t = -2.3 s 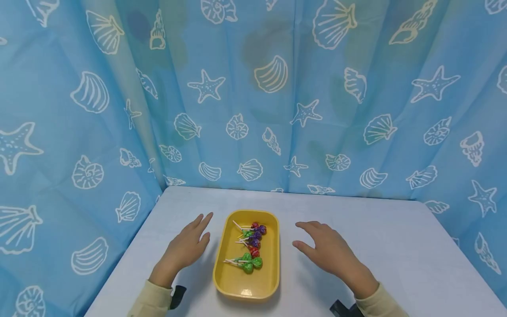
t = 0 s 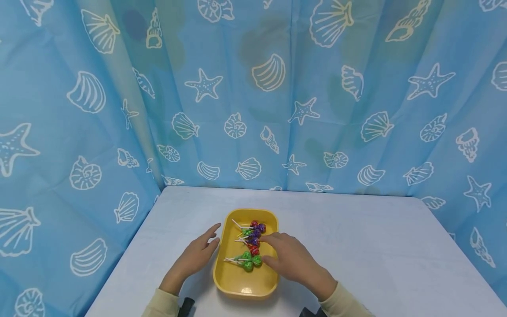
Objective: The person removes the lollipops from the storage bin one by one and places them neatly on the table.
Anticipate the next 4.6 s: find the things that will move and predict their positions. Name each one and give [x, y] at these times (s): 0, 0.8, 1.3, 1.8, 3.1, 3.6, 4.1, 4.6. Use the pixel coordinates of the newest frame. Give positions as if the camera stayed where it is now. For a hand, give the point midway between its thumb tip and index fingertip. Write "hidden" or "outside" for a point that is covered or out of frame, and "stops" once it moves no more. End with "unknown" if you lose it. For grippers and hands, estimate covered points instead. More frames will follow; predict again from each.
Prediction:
green lollipop: [257, 262] [257, 262] [257, 262] [254, 260] [253, 249] [258, 247] [274, 240] [290, 239]
right hand: [265, 246] [261, 253] [260, 256] [263, 255] [256, 245] [260, 243] [275, 238] [291, 236]

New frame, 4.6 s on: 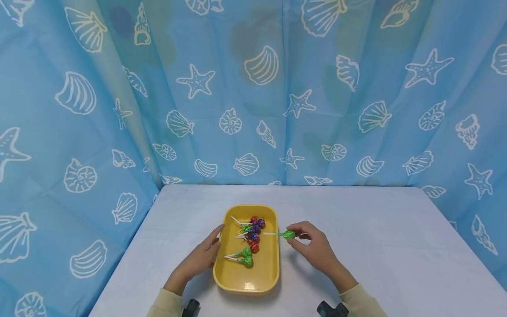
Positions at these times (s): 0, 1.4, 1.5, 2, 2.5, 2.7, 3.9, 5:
green lollipop: [288, 234] [308, 235] stops
right hand: [289, 232] [311, 231] [310, 232] [309, 232] [308, 231] [305, 229] [275, 229] [250, 247]

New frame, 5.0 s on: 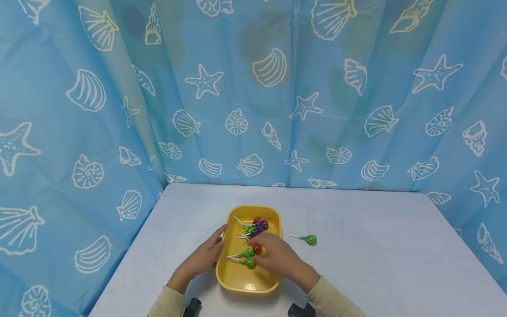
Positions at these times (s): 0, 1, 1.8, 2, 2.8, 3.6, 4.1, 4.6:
green lollipop: [250, 262] [249, 261] [249, 256] [249, 253] [262, 240] [281, 236] [302, 233] [315, 238]
right hand: [254, 248] [254, 261] [253, 255] [253, 251] [265, 238] [282, 232] [302, 231] [315, 235]

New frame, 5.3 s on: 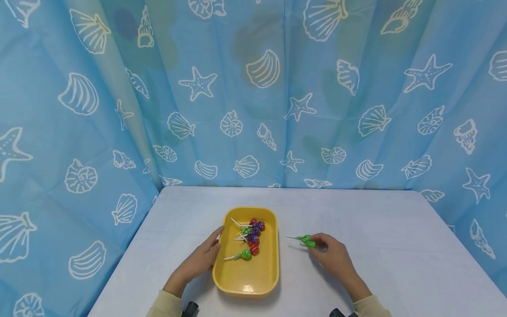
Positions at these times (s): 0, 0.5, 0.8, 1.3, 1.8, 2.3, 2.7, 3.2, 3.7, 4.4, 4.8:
right hand: [311, 241] [310, 244] [309, 244] [310, 243] [311, 238] [301, 236] [286, 234] [270, 235] [257, 239] [247, 247] [245, 250]

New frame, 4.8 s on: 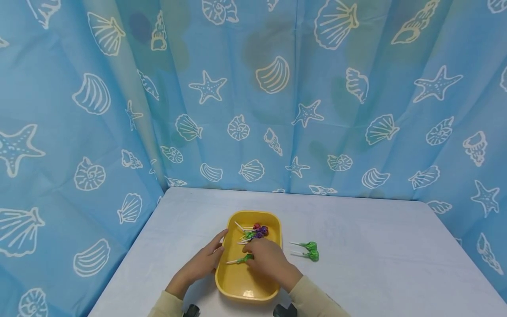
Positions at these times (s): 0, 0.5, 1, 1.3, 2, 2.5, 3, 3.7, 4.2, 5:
green lollipop: [248, 257] [247, 258] [247, 257] [249, 256] [256, 248] [266, 243] [278, 240] [295, 241] [307, 244] [316, 257]
right hand: [249, 254] [251, 255] [251, 254] [252, 252] [258, 244] [267, 239] [278, 236] [295, 237] [307, 240] [315, 253]

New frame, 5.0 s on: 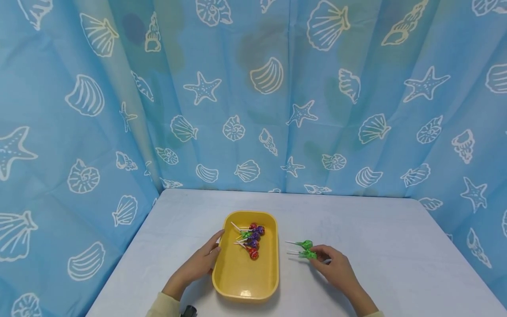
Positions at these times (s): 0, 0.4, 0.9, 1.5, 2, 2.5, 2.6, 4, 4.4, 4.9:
right hand: [311, 251] [311, 254] [311, 257] [311, 251] [301, 245] [291, 240] [287, 238] [256, 245] [253, 248] [255, 250]

